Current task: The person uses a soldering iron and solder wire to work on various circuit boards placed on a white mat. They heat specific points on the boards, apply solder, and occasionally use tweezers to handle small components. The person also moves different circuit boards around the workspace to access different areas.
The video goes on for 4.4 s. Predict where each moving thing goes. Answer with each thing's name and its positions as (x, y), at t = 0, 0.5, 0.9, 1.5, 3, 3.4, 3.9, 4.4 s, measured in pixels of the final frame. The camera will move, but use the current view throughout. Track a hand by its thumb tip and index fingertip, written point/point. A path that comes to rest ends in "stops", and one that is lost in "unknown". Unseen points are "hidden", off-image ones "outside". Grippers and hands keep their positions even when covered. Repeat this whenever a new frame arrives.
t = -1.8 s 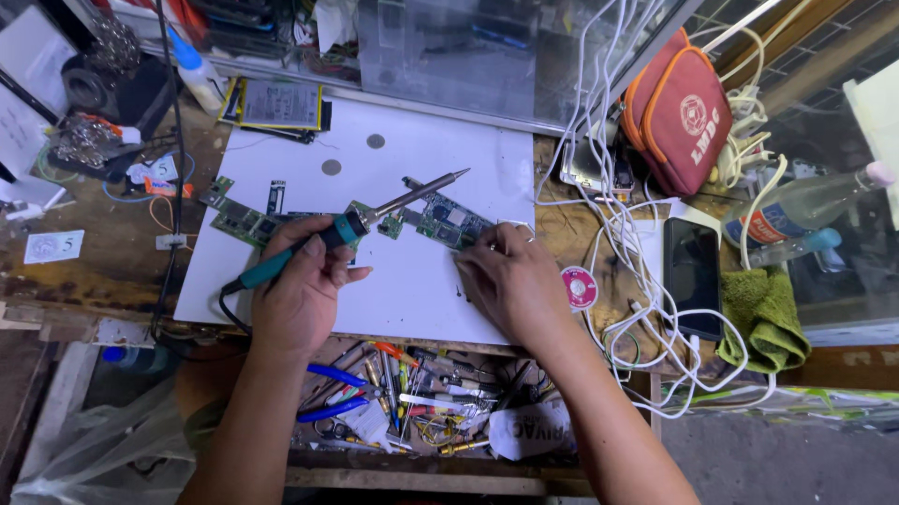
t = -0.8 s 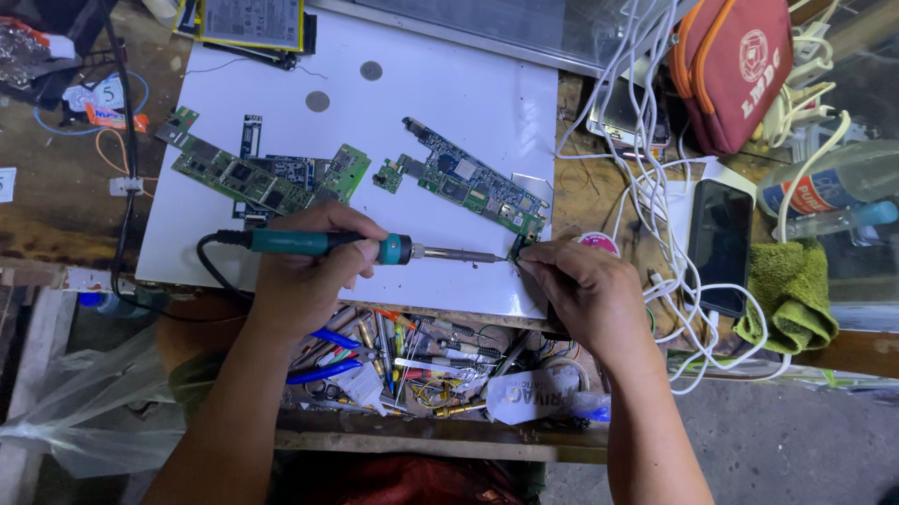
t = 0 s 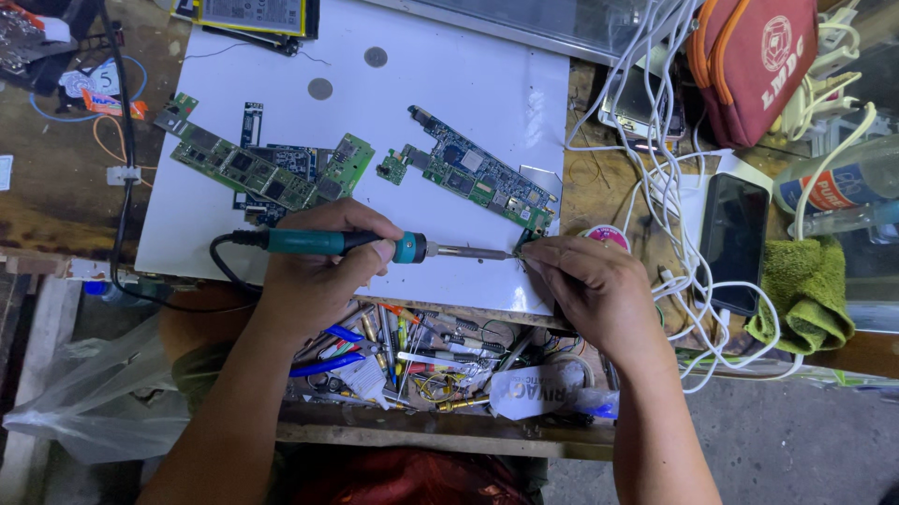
right hand: (545, 267)/(534, 251) (545, 267)/(534, 251) (544, 266)/(533, 252) (543, 266)/(532, 252) (542, 209)/(536, 189) (549, 260)/(543, 246) (545, 267)/(536, 253) (543, 267)/(535, 253)

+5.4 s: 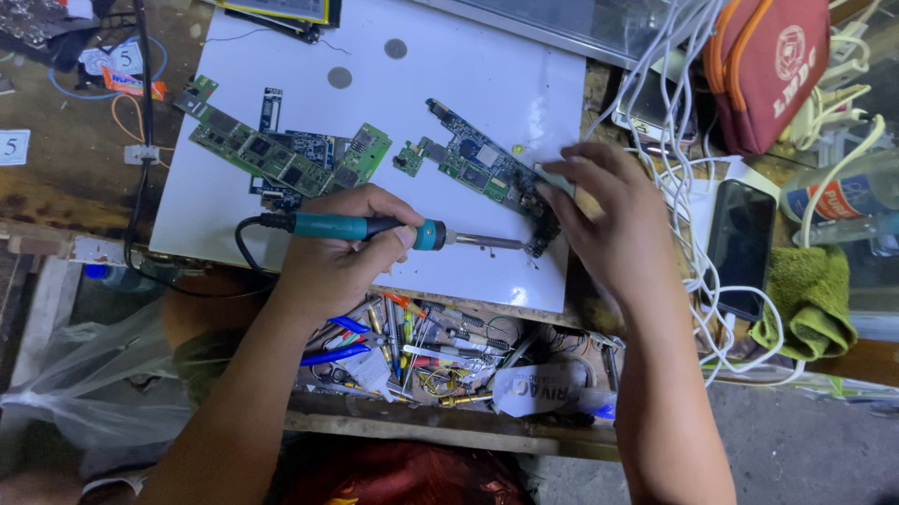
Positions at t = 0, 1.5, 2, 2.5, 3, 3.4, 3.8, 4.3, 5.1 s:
right hand: (555, 196)/(556, 169) (537, 271)/(540, 258) stops

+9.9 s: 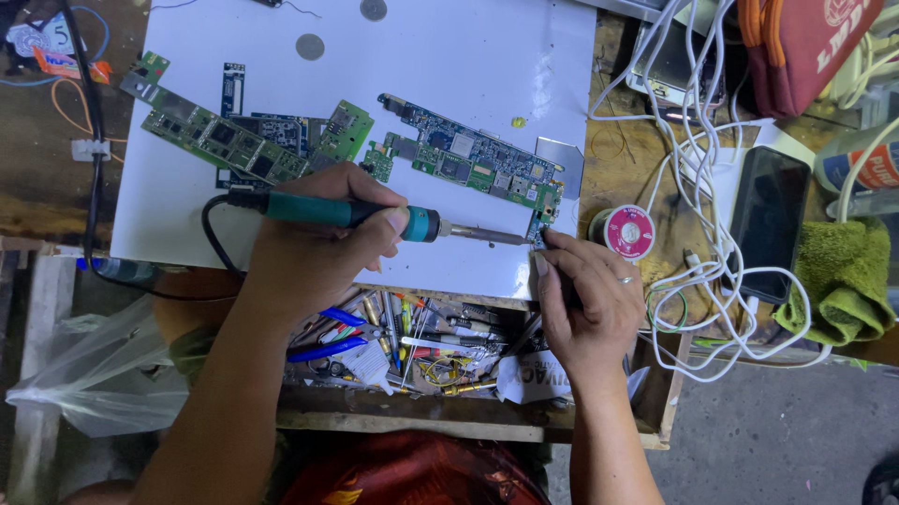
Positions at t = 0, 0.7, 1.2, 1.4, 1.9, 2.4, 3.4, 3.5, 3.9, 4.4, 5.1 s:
teal-handled soldering iron: (409, 222) (408, 224) (406, 223) (409, 221) (406, 220) (408, 218) (407, 219) (408, 218) (411, 219) (410, 214) (372, 226)
left hand: (399, 220)/(394, 213) (403, 222)/(395, 216) (401, 225)/(397, 214) (402, 216)/(394, 214) (397, 212)/(392, 214) (399, 208)/(393, 210) (396, 210)/(393, 211) (396, 210)/(393, 214) (404, 207)/(395, 220) (402, 206)/(395, 213) (346, 251)/(329, 232)
right hand: (549, 264)/(549, 254) (546, 263)/(548, 255) (546, 263)/(548, 255) (545, 264)/(547, 256) (546, 263)/(548, 255) (546, 261)/(548, 254) (544, 262)/(548, 255) (546, 261)/(548, 254) (546, 260)/(549, 253) (551, 263)/(554, 260) (472, 352)/(474, 313)

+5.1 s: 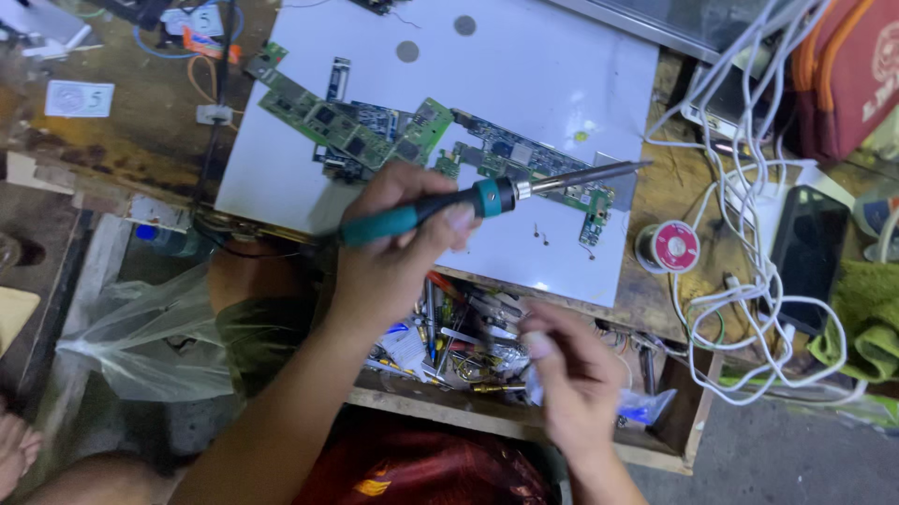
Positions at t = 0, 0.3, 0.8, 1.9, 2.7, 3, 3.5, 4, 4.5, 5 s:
teal-handled soldering iron: (482, 199) (479, 311) (523, 264) (539, 215) (551, 201) (552, 210) (560, 202) (481, 132) (436, 99) (455, 115)
left hand: (456, 216)/(443, 199) (457, 352)/(432, 311) (329, 412)/(324, 391) (301, 341)/(292, 333) (487, 345)/(475, 346) (478, 342)/(471, 337) (490, 227)/(498, 192) (373, 120)/(405, 121) (357, 114)/(397, 94) (401, 107)/(417, 96)
right hand: (532, 338)/(536, 304) (471, 370)/(444, 336) (501, 290)/(480, 272) (512, 232)/(499, 218) (524, 223)/(509, 205) (523, 226)/(508, 208) (540, 221)/(515, 207) (587, 314)/(580, 290) (617, 279)/(638, 258) (604, 278)/(626, 251)

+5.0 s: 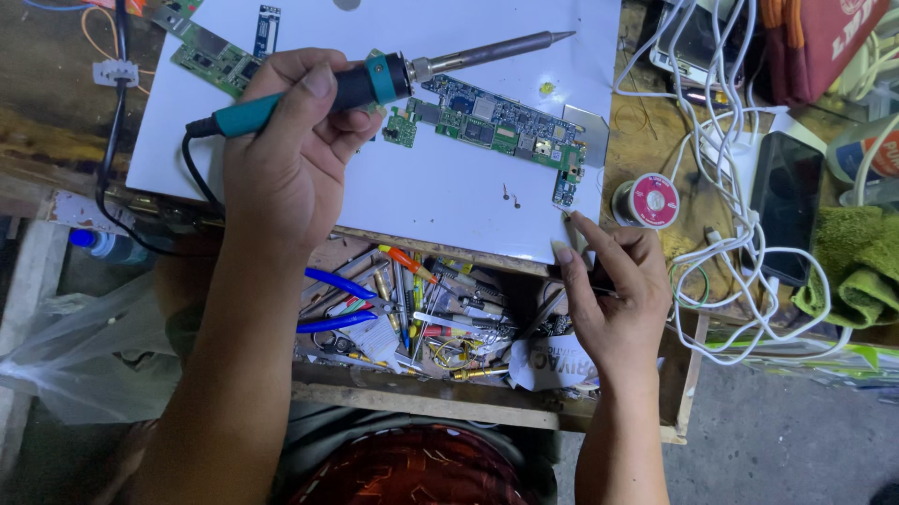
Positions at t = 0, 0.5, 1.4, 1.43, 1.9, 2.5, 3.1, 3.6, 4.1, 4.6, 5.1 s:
right hand: (563, 252)/(582, 220) (560, 254)/(580, 219) (528, 238)/(529, 211) (529, 238)/(530, 212) (531, 226)/(536, 214) (499, 209)/(511, 196) (570, 227)/(574, 217) (614, 256)/(618, 245) (618, 251)/(621, 237) (629, 243)/(641, 228) (632, 239)/(642, 230)

